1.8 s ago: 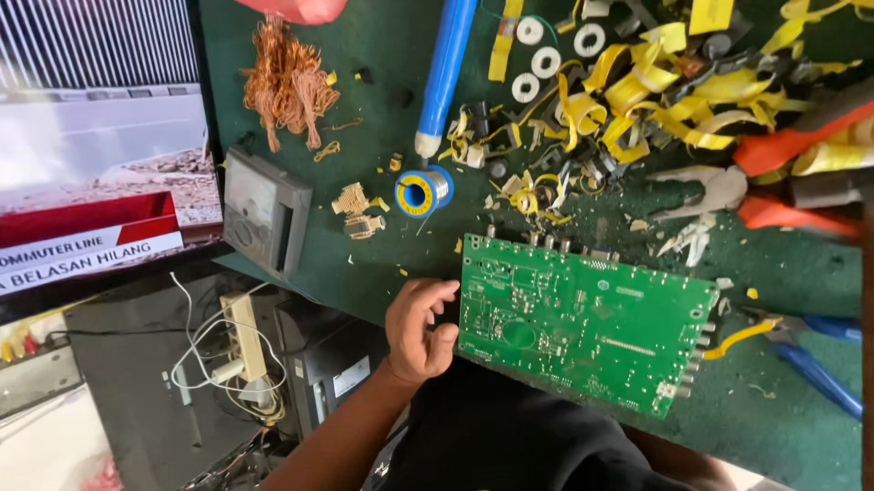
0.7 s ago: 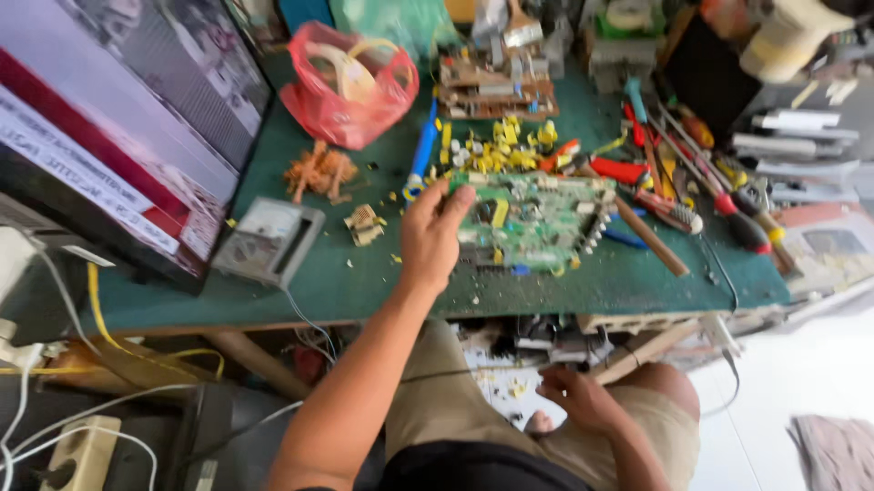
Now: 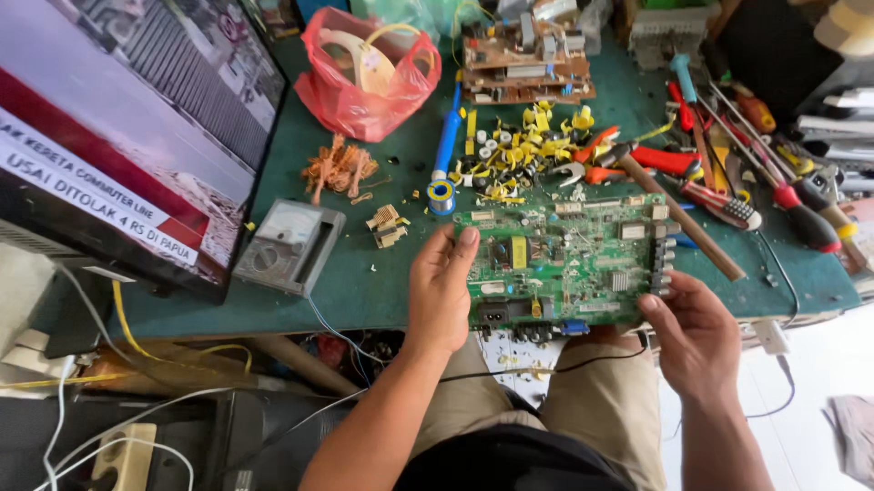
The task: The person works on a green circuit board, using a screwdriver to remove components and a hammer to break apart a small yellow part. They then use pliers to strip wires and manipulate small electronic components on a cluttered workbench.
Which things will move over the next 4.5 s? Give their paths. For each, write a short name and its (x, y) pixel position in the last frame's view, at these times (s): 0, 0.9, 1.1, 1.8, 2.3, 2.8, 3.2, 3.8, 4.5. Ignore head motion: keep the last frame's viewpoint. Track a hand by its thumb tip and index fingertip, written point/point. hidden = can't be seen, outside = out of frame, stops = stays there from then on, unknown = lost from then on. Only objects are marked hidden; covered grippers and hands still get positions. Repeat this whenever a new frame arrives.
green circuit board: (563, 265) (554, 243) (558, 241) (578, 244) (551, 268) stops
small yellow transformer: (516, 252) (524, 228) (535, 230) hidden hidden hidden hidden hidden hidden
black power cord: (782, 273) (782, 273) (782, 273) (782, 273) (782, 273) (765, 249) hidden hidden (766, 388)
left hand: (471, 234)/(472, 253) (491, 216)/(490, 231) (506, 223)/(498, 223) (514, 240)/(513, 199) (468, 276)/(493, 275) (479, 259)/(476, 247) (466, 253)/(466, 249) (485, 263)/(482, 263) (581, 322)/(576, 316)
right hand: (647, 301)/(660, 276) (630, 265)/(633, 246) (628, 260)/(624, 241) (610, 264)/(614, 262) (627, 254)/(607, 239) (714, 76)/(713, 78) (678, 88)/(684, 80) unknown

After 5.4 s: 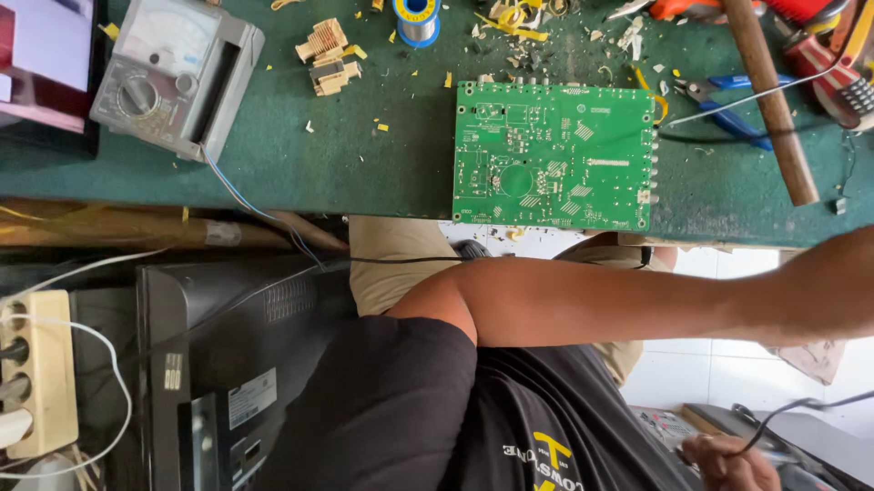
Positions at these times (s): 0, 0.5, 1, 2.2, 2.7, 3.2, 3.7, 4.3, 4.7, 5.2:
green circuit board: (553, 154) (553, 154) (553, 154) (586, 127) (513, 68) (393, 10) (503, 140) (580, 131) (588, 141) (555, 140)
red and white flag-pattern screwdriver: (830, 79) (830, 79) (830, 79) hidden (664, 245) (549, 232) (694, 215) (667, 279) (639, 289) (651, 272)
small yellow transformer: hidden hidden hidden hidden (456, 60) (347, 54) (488, 179) (581, 181) (581, 184) (577, 175)
black power cord: (785, 409) (828, 358) (861, 141) stops
right hand: (725, 452)/(708, 447) (779, 460)/(770, 453) (724, 409)/(716, 379) unknown

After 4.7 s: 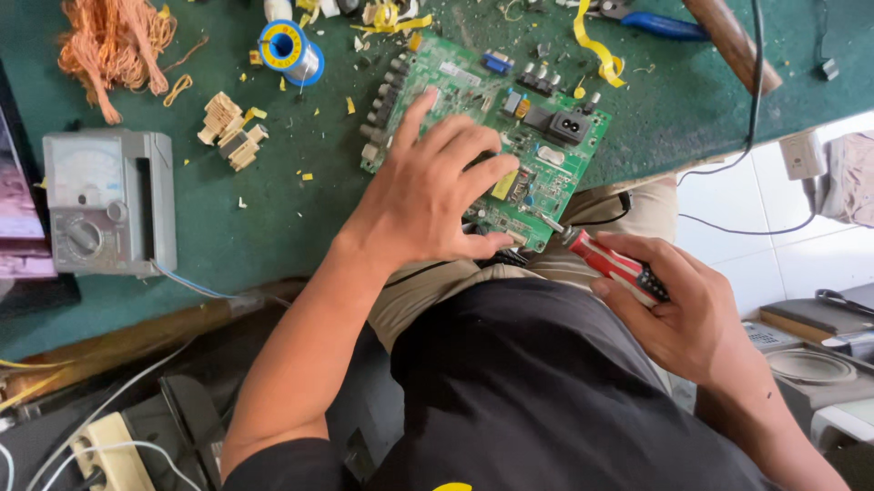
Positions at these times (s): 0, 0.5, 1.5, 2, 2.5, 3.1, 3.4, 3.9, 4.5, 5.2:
green circuit board: (489, 140) (460, 148) (453, 149) (463, 147) (461, 157) (451, 148) stops
red and white flag-pattern screwdriver: (610, 263) (615, 242) (581, 216) (628, 234) hidden hidden hidden hidden hidden hidden
blue-handled cutting pliers: (653, 19) (653, 19) (653, 19) (653, 19) (653, 19) outside (746, 7) (595, 184) (568, 181) (561, 176)
left hand: (508, 237)/(505, 167) (520, 226)/(499, 157) (508, 221)/(499, 150) (516, 222)/(499, 144) (518, 229)/(503, 150) (507, 222)/(516, 161) (503, 217)/(517, 166) (515, 218)/(500, 147) (522, 217)/(502, 152) (518, 221)/(497, 153)
right hand: (600, 285)/(604, 242) (609, 262)/(611, 222) (573, 222)/(570, 210) (607, 239)/(609, 202) outside outside (784, 5)/(739, 20) (572, 196)/(586, 146) (545, 201)/(559, 170) (562, 192)/(551, 171)

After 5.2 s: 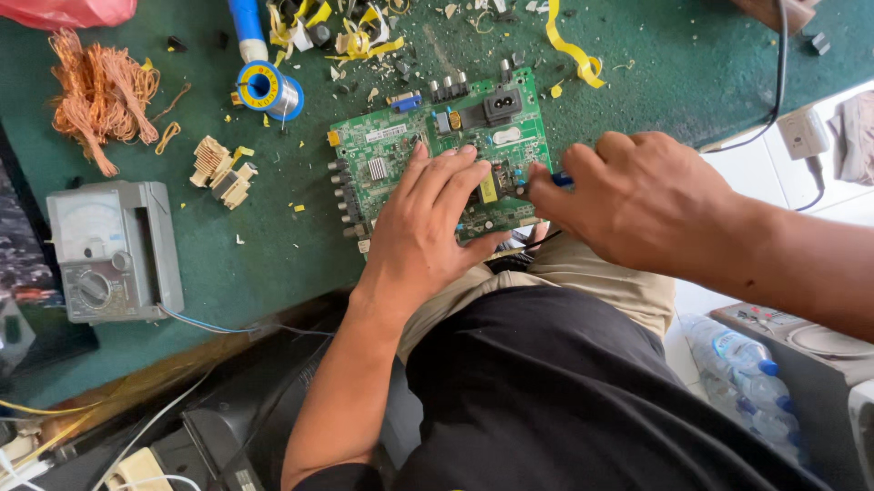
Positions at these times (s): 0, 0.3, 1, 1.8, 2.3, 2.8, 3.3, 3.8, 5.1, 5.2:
blue-handled cutting pliers: (553, 181) (541, 186) (562, 162) (543, 186) (537, 171) (540, 156) (542, 171) (549, 176) (535, 155) (543, 156)
right hand: (556, 199)/(542, 179) (567, 188)/(539, 176) (551, 188)/(541, 151) (535, 183)/(530, 171) (532, 190)/(546, 164) (534, 174)/(530, 154) (539, 176)/(548, 165) (535, 188)/(568, 183) (518, 176)/(554, 152) (522, 173)/(571, 164)

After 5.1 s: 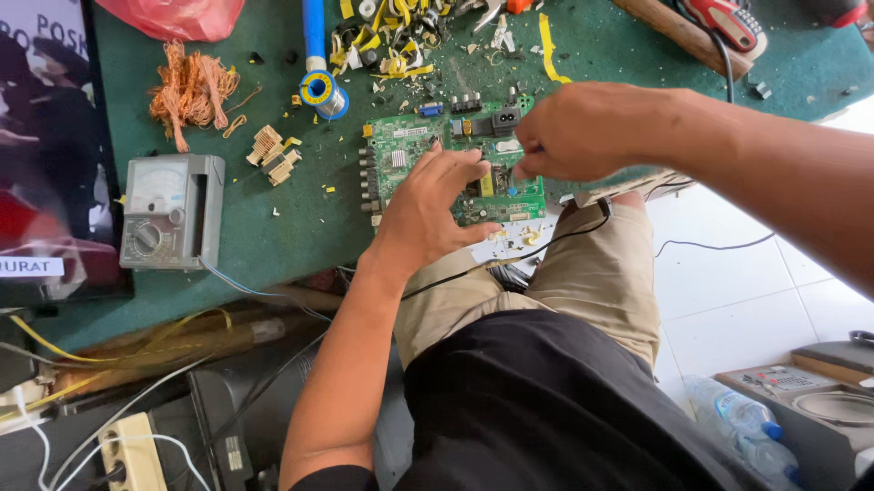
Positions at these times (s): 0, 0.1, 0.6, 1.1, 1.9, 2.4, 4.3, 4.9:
red and white flag-pattern screwdriver: (724, 20) (724, 20) (724, 20) (724, 20) (724, 20) (724, 20) hidden (524, 186)
blue-handled cutting pliers: (530, 153) (533, 146) (527, 172) (522, 157) (537, 166) (517, 178) (631, 92) (631, 92)
small yellow transformer: (486, 181) (486, 181) (486, 182) (486, 177) (487, 180) (486, 180) (471, 173) (469, 173)
left hand: (500, 231)/(488, 170) (502, 229)/(487, 170) (495, 200)/(485, 173) (490, 192)/(485, 172) (497, 197)/(486, 167) (494, 193)/(482, 169) (476, 183)/(468, 160) (471, 184)/(466, 155)
right hand: (517, 173)/(548, 159) (519, 167)/(559, 164) (535, 188)/(536, 162) (532, 153)/(547, 170) (531, 181)/(541, 158) (522, 154)/(534, 170) unknown

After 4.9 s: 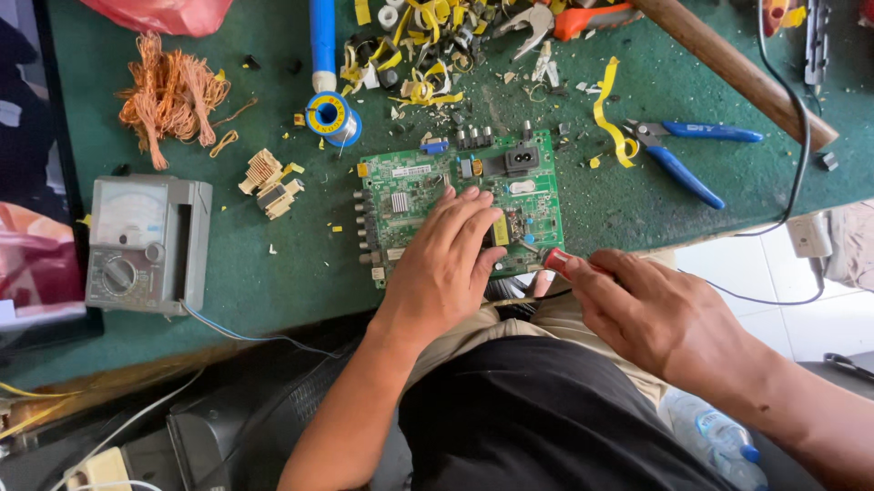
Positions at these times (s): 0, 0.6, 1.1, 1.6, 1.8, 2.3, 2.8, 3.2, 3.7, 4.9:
green circuit board: (462, 207) (457, 203) (439, 200) (441, 210) (449, 209) (440, 196) stops
red and white flag-pattern screwdriver: (571, 267) (561, 255) (562, 246) (562, 228) (562, 220) (658, 242) outside outside hidden hidden
blue-handled cutting pliers: (676, 147) (676, 147) (676, 147) (676, 147) (676, 147) (676, 147) (676, 147) (676, 147) (745, 133) (480, 212)
small yellow transformer: (500, 229) (497, 229) (501, 230) (490, 230) (491, 230) (473, 224) (494, 228) (500, 232) (439, 227) (443, 236)
left hand: (504, 246)/(500, 212) (503, 244)/(496, 213) (509, 251)/(503, 205) (503, 243)/(496, 211) (503, 247)/(499, 210) (485, 232)/(482, 210) (511, 234)/(511, 210) (516, 236)/(506, 222) (443, 236)/(443, 207) (451, 244)/(443, 220)
right hand: (580, 296)/(565, 261) (570, 277)/(557, 255) (562, 255)/(560, 242) (550, 196)/(543, 211) (563, 215)/(578, 206) (643, 260)/(649, 241) outside (730, 135)/(766, 118) (746, 180)/(720, 179) (472, 236)/(502, 223)

